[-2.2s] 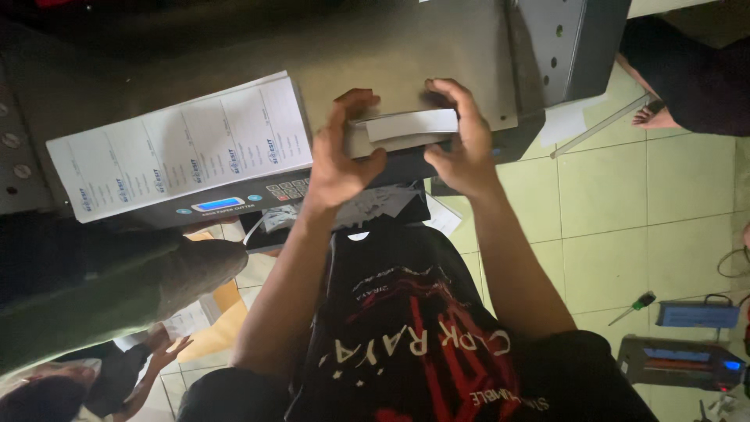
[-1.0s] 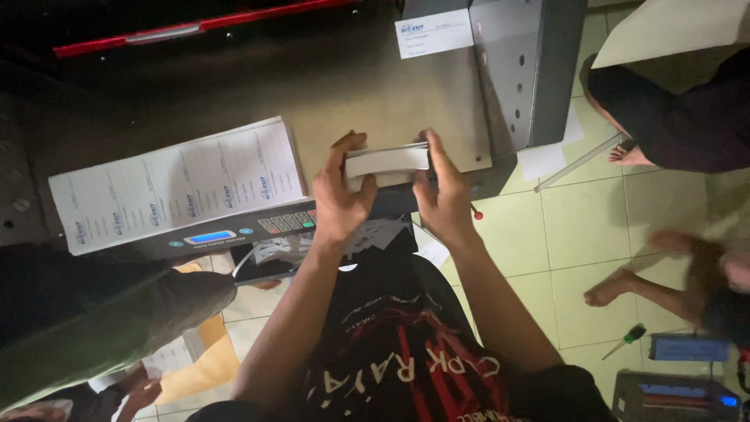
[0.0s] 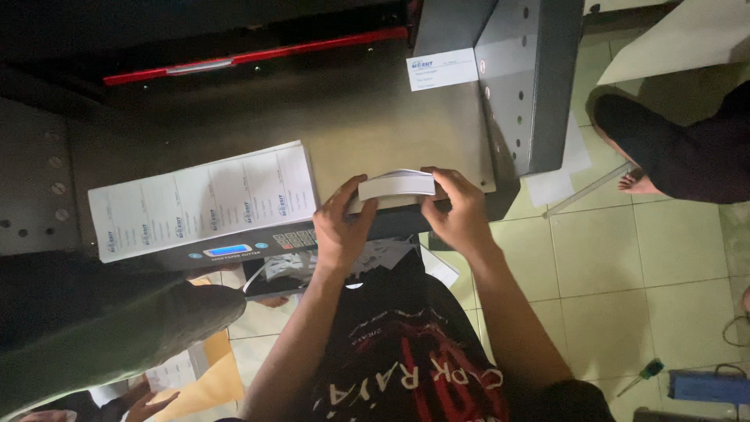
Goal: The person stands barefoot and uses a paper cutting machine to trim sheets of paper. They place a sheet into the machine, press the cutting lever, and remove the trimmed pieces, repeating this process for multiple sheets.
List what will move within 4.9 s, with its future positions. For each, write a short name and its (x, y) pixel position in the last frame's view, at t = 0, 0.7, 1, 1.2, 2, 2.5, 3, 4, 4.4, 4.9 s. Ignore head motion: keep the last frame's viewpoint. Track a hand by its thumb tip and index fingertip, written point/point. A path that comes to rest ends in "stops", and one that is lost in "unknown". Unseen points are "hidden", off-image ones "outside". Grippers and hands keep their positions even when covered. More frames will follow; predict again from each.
thick stack of cut white cards: (396, 188) (385, 202) (388, 186) (384, 197) (409, 165) (406, 167) (407, 167) (412, 170) (404, 229) (380, 169)
thin stack of cut white cards: (442, 69) (431, 73) (416, 111) (384, 177) hidden hidden hidden hidden hidden hidden
left hand: (374, 207)/(365, 184) (366, 230)/(351, 213) (367, 208)/(352, 198) (374, 195)/(363, 184) (385, 192)/(380, 162) (385, 193)/(379, 158) (380, 192)/(371, 159) (384, 192)/(375, 171) (369, 256)/(358, 229) (337, 200)/(325, 170)
right hand: (423, 200)/(427, 180) (416, 92)/(441, 78) (413, 133)/(421, 137) (395, 195)/(396, 183) (424, 182)/(442, 136) (432, 194)/(431, 152) (439, 187)/(439, 154) (444, 188)/(451, 167) (435, 251)/(438, 230) (417, 193)/(429, 175)

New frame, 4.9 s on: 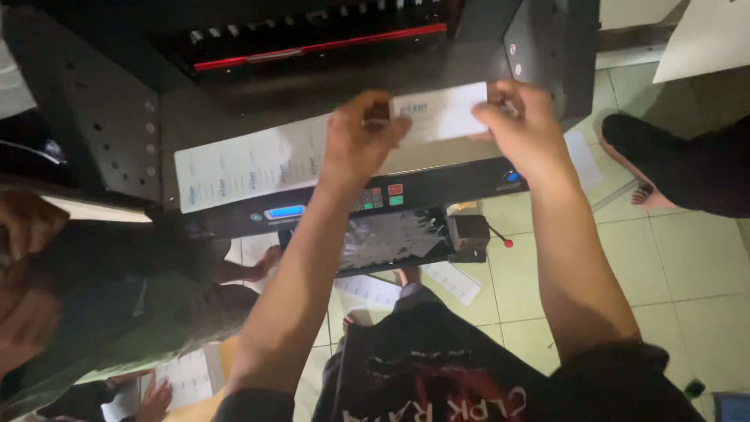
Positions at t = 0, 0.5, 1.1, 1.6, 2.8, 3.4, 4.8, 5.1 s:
thick stack of cut white cards: (439, 114) (473, 72) (497, 54) (506, 58) (457, 67) stops
long stack of printed sheets: (260, 163) (260, 163) (260, 163) (260, 163) (271, 159) (280, 165) (308, 139) (302, 140)
left hand: (408, 131)/(397, 109) (461, 95)/(447, 104) (509, 87)/(486, 102) (491, 42)/(473, 70) (205, 177)/(171, 181) (207, 181)/(194, 177) (242, 175)/(227, 162) (235, 175)/(222, 154)
right hand: (476, 123)/(484, 111) (490, 148)/(491, 136) (485, 150)/(483, 139) (485, 146)/(483, 142) (351, 142)/(373, 136) (356, 159)/(361, 138) (388, 151)/(403, 126) (381, 141)/(395, 103)

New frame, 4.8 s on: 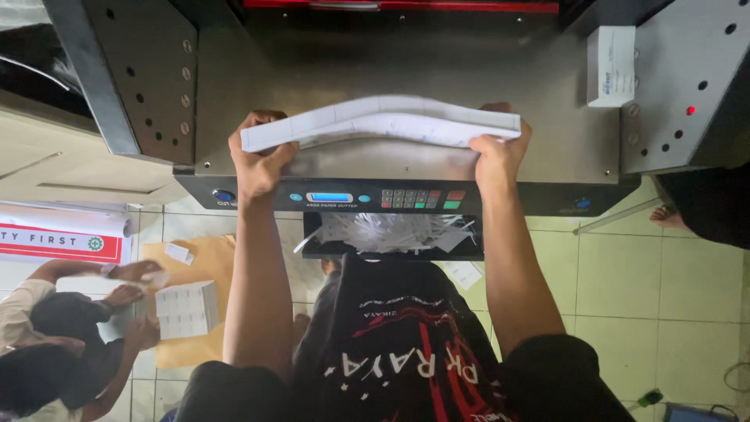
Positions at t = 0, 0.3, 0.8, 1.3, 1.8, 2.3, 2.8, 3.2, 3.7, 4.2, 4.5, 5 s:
long stack of printed sheets: (381, 121) (381, 128) (380, 126) (382, 120) (376, 106) stops
left hand: (299, 152)/(284, 134) (297, 156)/(281, 125) (282, 151)/(284, 126) (290, 162)/(284, 138) (284, 134)/(284, 129) (287, 129)/(287, 119) stops
right hand: (466, 149)/(490, 124) (476, 149)/(501, 103) (480, 131)/(497, 103) (483, 147)/(489, 121) (473, 104)/(487, 102) (410, 213)/(462, 175) (398, 205)/(457, 169) (387, 202)/(456, 167) (412, 195)/(453, 170) (413, 196)/(455, 170) (414, 196)/(455, 171) (422, 200)/(455, 171)

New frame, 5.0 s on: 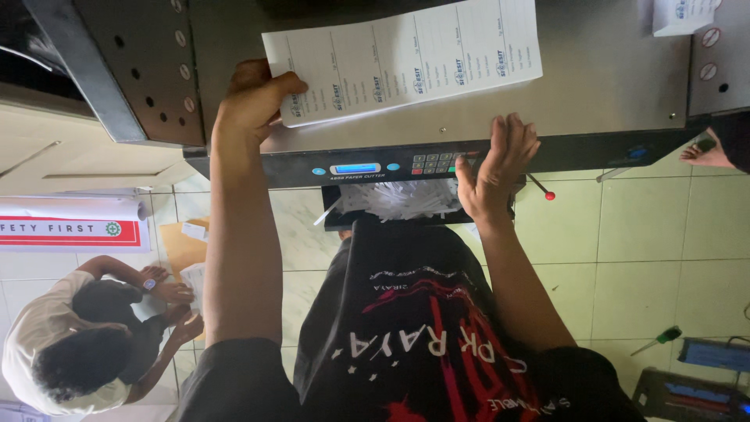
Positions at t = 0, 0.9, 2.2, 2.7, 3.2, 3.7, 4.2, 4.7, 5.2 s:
long stack of printed sheets: (403, 61) (405, 62) (414, 65) (421, 68) (421, 67) (420, 64) (509, 116) outside outside
left hand: (304, 95)/(307, 80) (306, 93)/(306, 80) (290, 117)/(287, 104) (323, 120)/(311, 93) (303, 125)/(295, 114) (290, 106)/(291, 130) (470, 14)/outside (452, 135)/(441, 107) (463, 143)/(473, 113)
right hand: (460, 164)/(497, 128) (450, 173)/(496, 130) (538, 76)/(563, 41) (520, 94)/(549, 51) (527, 103)/(544, 57) (543, 102)/(553, 78) (523, 246)/(543, 231) (504, 111)/(515, 109) (486, 116)/(501, 114)

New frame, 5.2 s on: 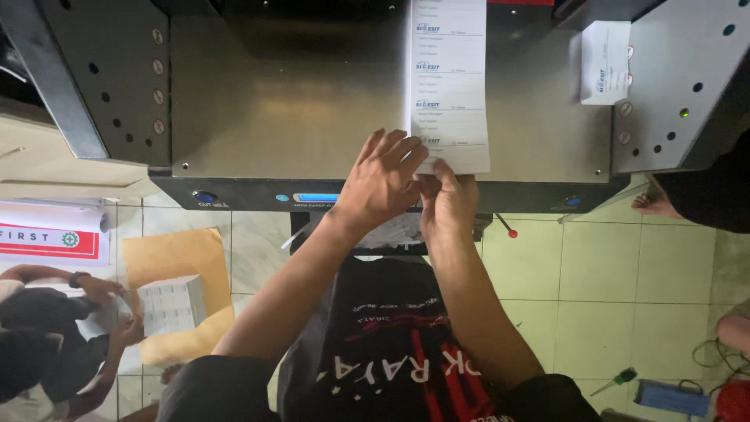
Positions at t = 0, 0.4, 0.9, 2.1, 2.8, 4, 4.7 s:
long stack of printed sheets: (449, 67) (450, 70) (449, 69) (436, 73) (435, 77) (445, 71) (446, 101)
left hand: (418, 186)/(427, 161) (428, 183)/(428, 158) (433, 191)/(412, 126) outside outside (378, 100)/(408, 105) (435, 195)/(441, 159)
right hand: (438, 164)/(453, 162) (445, 168)/(450, 170) (458, 194)/(509, 142) outside outside (541, 115)/(496, 104) (377, 262)/(366, 227)

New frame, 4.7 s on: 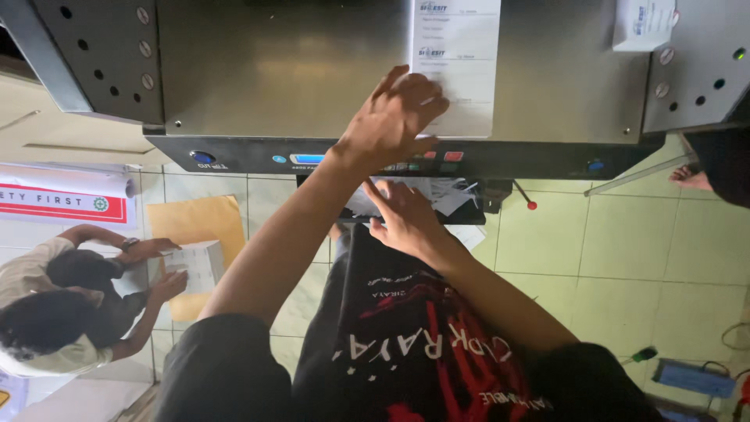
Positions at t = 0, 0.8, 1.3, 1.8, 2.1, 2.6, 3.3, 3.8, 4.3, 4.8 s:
long stack of printed sheets: (455, 47) (457, 8) (456, 13) (455, 13) (456, 12) (456, 11) (456, 21) stops
left hand: (438, 153)/(444, 111) (442, 145)/(442, 113) (439, 145)/(440, 116) (442, 142)/(439, 116) (441, 141)/(439, 116) (443, 142)/(440, 113) (192, 168)/(153, 169) (203, 169)/(188, 156) (204, 167)/(190, 156) (205, 169)/(190, 166)
right hand: (378, 225)/(366, 188) (361, 212)/(369, 208) (349, 206)/(359, 195) (345, 203)/(358, 188) (349, 203)/(355, 180) (368, 213)/(369, 203) (594, 199)/(644, 200) (590, 180)/(608, 159) (592, 179)/(607, 164) (593, 179)/(612, 158)

